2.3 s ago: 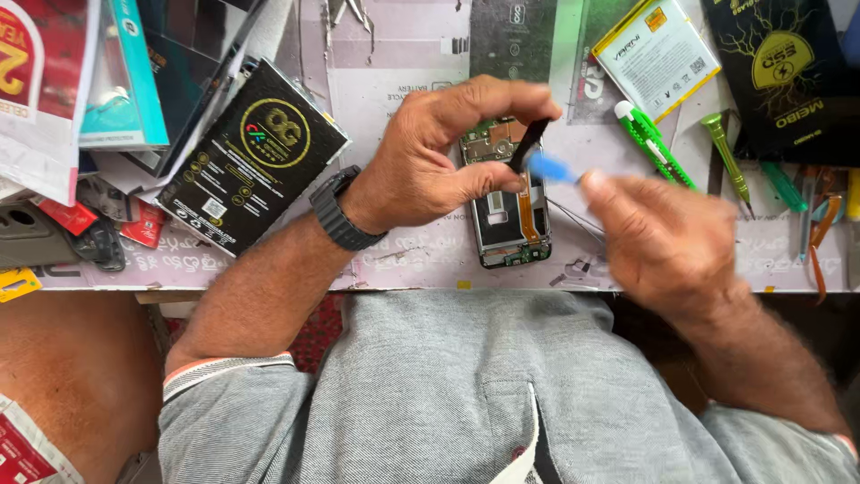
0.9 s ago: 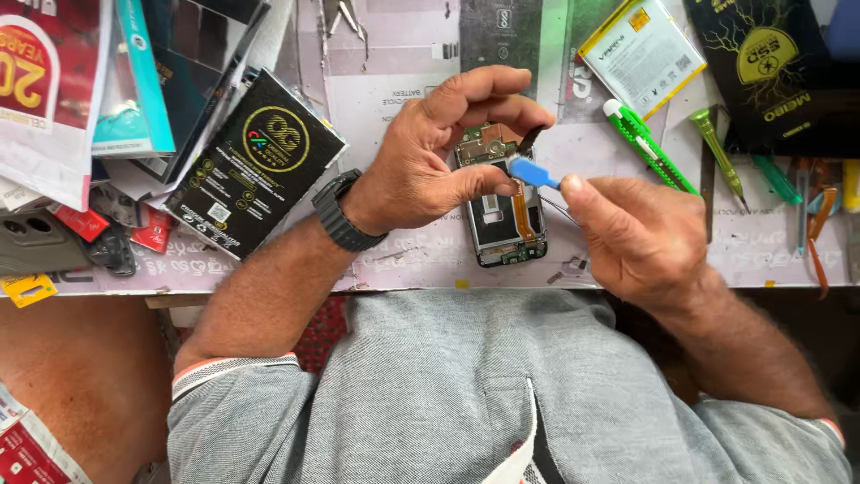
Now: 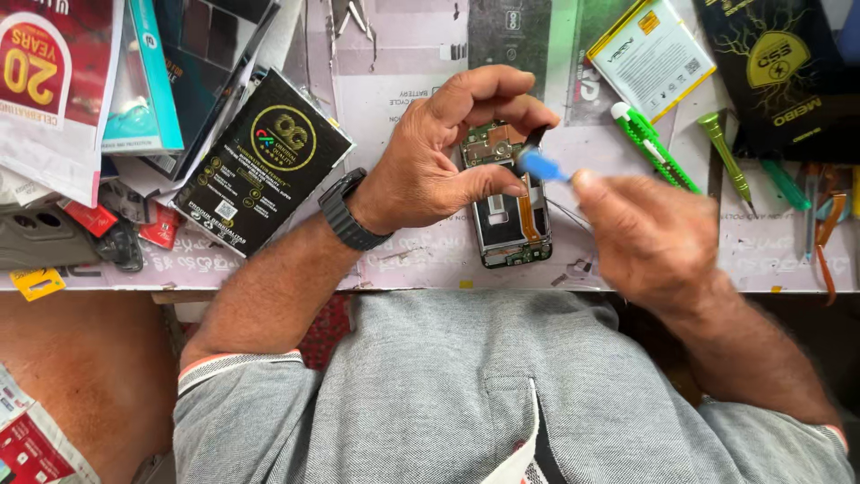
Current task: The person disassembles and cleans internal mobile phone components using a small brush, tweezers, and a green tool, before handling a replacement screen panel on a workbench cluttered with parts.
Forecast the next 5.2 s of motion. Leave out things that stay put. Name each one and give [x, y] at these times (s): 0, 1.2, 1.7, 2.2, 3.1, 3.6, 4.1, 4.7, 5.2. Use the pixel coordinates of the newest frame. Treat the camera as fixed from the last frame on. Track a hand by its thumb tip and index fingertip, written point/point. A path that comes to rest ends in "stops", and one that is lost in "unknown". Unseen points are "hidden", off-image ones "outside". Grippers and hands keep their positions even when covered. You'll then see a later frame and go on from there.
blue toothbrush: [567, 179] [546, 155] [557, 152] [521, 171] [561, 141] [555, 148] [531, 189] [535, 175] [527, 190]
small black phone speaker module: [528, 145] [498, 131] [499, 134] [506, 127] [497, 132] [497, 141] [507, 136] [502, 132] [508, 136]
left hand: [517, 191]/[515, 84] [485, 176]/[497, 105] [483, 176]/[500, 110] [478, 175]/[492, 106] [479, 176]/[493, 104] [480, 174]/[493, 104] [482, 179]/[489, 100] stops
right hand: [586, 195]/[577, 175] [554, 201]/[546, 170] [571, 189]/[567, 159] [543, 204]/[540, 166] [572, 181]/[577, 145] [569, 185]/[570, 147] [555, 207]/[551, 171] [553, 203]/[558, 166] [551, 204]/[547, 180]

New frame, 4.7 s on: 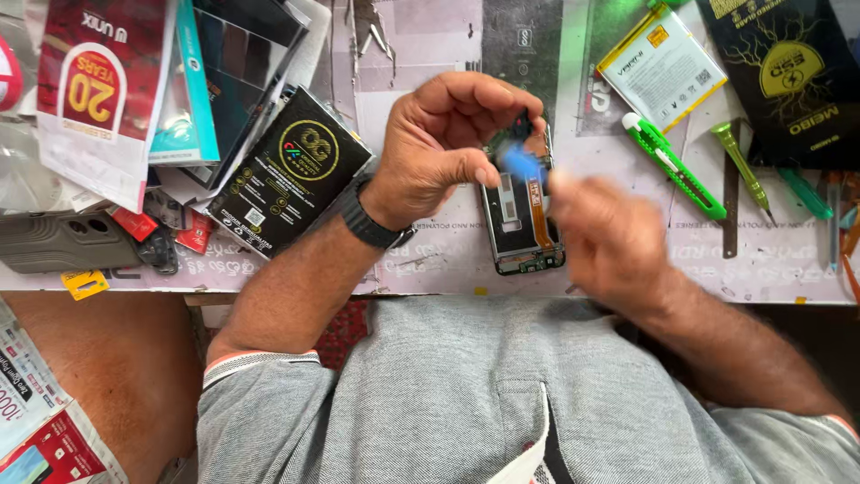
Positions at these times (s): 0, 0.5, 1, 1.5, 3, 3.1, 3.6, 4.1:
blue toothbrush: [544, 179] [537, 194] [541, 192] [554, 154] [539, 160] [523, 189] [557, 152] [572, 141]
small black phone speaker module: [512, 137] [517, 141] [515, 141] [497, 141] [502, 138] [513, 144] [498, 159] [493, 152]
left hand: [493, 185]/[499, 113] [492, 182]/[498, 110] [490, 188]/[493, 112] [482, 175]/[499, 123] [488, 180]/[497, 119] [487, 178]/[494, 118] [476, 178]/[501, 124] [457, 166]/[509, 91]
right hand: [562, 207]/[564, 168] [561, 208]/[556, 183] [555, 214]/[555, 181] [570, 187]/[568, 156] [554, 203]/[548, 163] [543, 209]/[543, 173] [598, 147]/[568, 134] [600, 126]/[575, 135]

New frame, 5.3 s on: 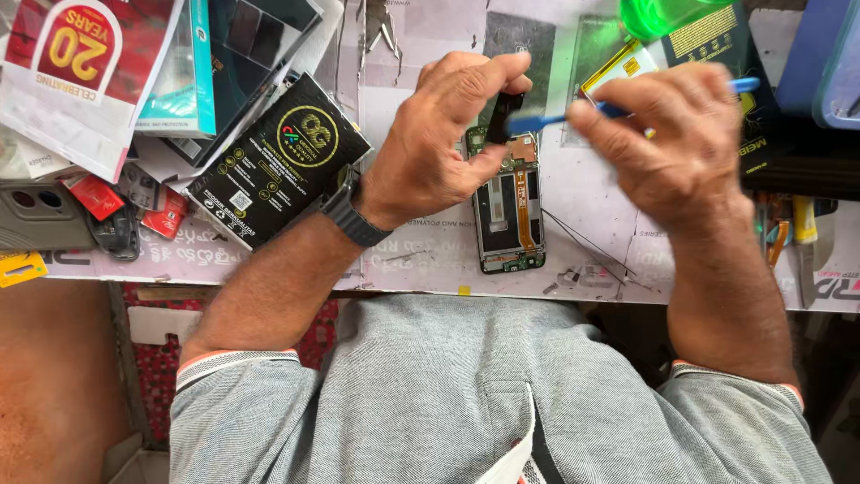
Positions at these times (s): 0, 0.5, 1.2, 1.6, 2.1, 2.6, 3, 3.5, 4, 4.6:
blue toothbrush: [605, 110] [581, 108] [607, 103] [594, 133] [560, 161] [549, 162] [556, 158] [555, 161] [672, 135] [560, 137]
small black phone speaker module: [503, 117] [501, 137] [489, 103] [532, 129] [523, 131] [519, 141] [515, 146] [508, 143] [521, 142] [507, 115]
left hand: [507, 151]/[517, 58] [510, 147]/[519, 60] [507, 140]/[494, 67] [509, 144]/[544, 83] [504, 159]/[518, 99] [505, 163]/[514, 92] [503, 175]/[518, 104] [496, 179]/[510, 107] [504, 180]/[516, 126] [488, 144]/[508, 89]
right hand: [594, 116]/[570, 113] [560, 121]/[538, 115] [617, 129]/[602, 117] [602, 163]/[603, 140] [574, 183]/[572, 163] [570, 177]/[562, 155] [568, 188]/[564, 158] [561, 196]/[560, 173] [667, 147]/[667, 136] [568, 152]/[570, 125]

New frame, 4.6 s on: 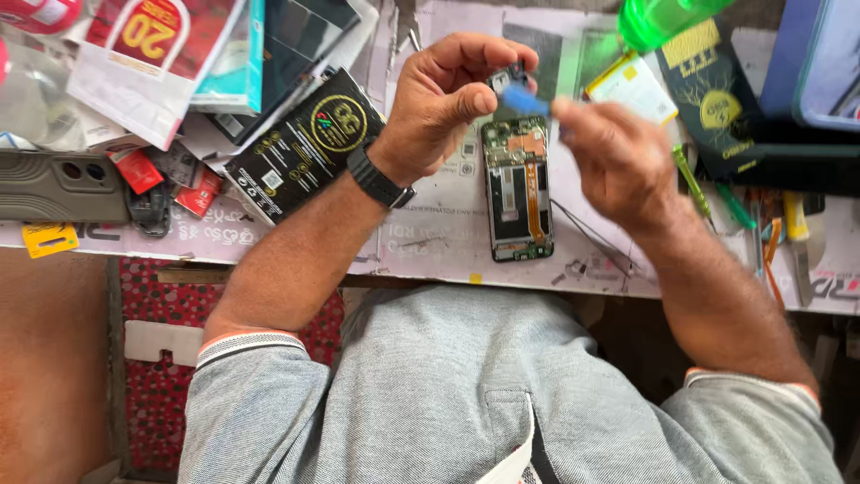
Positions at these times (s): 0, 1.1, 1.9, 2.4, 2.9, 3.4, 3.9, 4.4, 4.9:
blue toothbrush: [551, 112] [602, 90] [562, 110] [542, 130] [561, 103] [573, 102] [559, 118] [547, 134] [551, 131]
small black phone speaker module: [505, 85] [507, 91] [509, 89] [516, 88] [510, 99] [515, 101] [511, 101] [513, 92] [519, 94]
left hand: [488, 108]/[506, 64] [494, 134]/[503, 68] [497, 130]/[502, 67] [498, 135]/[503, 64] [500, 136]/[503, 70] [503, 140]/[507, 69] [502, 138]/[507, 66] [499, 137]/[503, 64] [503, 144]/[508, 69]
right hand: [559, 130]/[560, 97] [598, 112]/[612, 83] [566, 140]/[567, 109] [557, 143]/[558, 113] [557, 140]/[564, 107] [567, 133]/[576, 97] [559, 146]/[564, 115] [558, 154]/[559, 122] [555, 155]/[559, 122]

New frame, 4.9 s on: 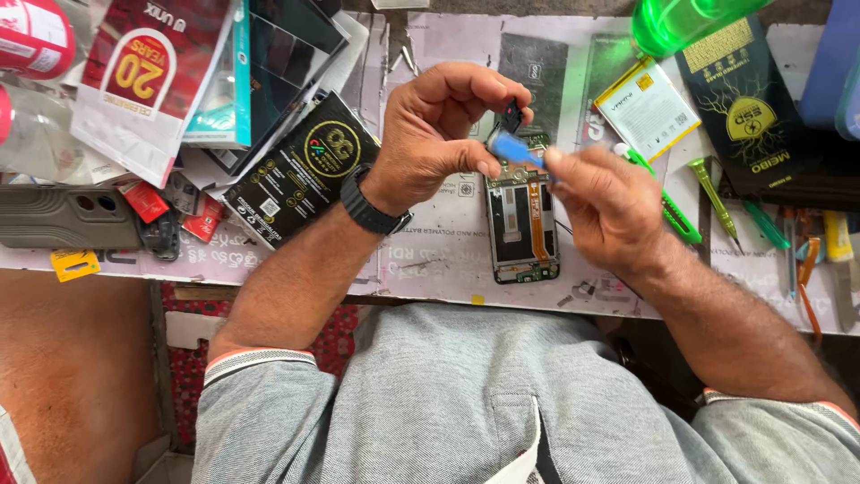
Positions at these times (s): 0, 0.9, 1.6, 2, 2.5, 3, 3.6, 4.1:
blue toothbrush: [542, 163] [624, 133] [668, 146] [668, 146] hidden hidden hidden hidden
small black phone speaker module: [508, 122] [513, 123] [550, 163] [554, 176] [553, 188] [515, 248] [504, 245] [507, 243]
dark metal tweezers: [564, 230] [564, 230] [564, 230] [635, 194] [638, 198] stops
left hand: [492, 174]/[496, 96] [503, 166]/[504, 111] [542, 167]/[547, 154] [540, 179]/[542, 166] [519, 203]/[529, 185] [463, 243]/[470, 234] [472, 245]/[476, 239] [477, 252]/[481, 246]
right hand: [553, 179]/[553, 149] [620, 149]/[630, 132] [565, 187]/[571, 152] [614, 202]/[623, 189] [579, 191]/[578, 176] [536, 250]/[537, 235] [529, 245]/[532, 230] [527, 242]/[535, 231]

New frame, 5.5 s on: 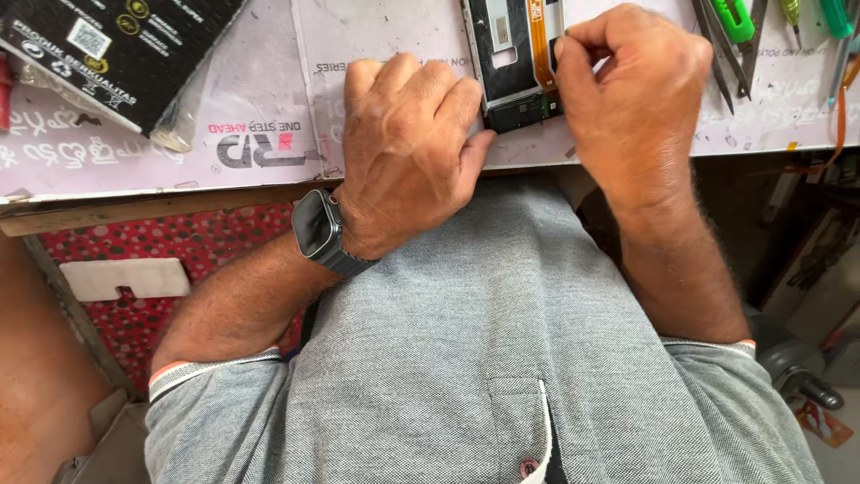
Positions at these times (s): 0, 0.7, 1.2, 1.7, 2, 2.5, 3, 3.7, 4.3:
left hand: [489, 134]/[472, 105] [478, 183]/[496, 131] [481, 187]/[498, 127] [486, 192]/[502, 127] [486, 200]/[499, 123] [489, 204]/[499, 127] [489, 204]/[493, 128] [495, 208]/[492, 134] [496, 209]/[499, 131]
right hand: [575, 44]/[576, 45] [546, 143]/[535, 119] [549, 142]/[530, 117] [550, 140]/[527, 114] [545, 142]/[529, 115] [542, 141]/[527, 119] [543, 144]/[528, 120] [547, 152]/[525, 128] [546, 154]/[525, 124]

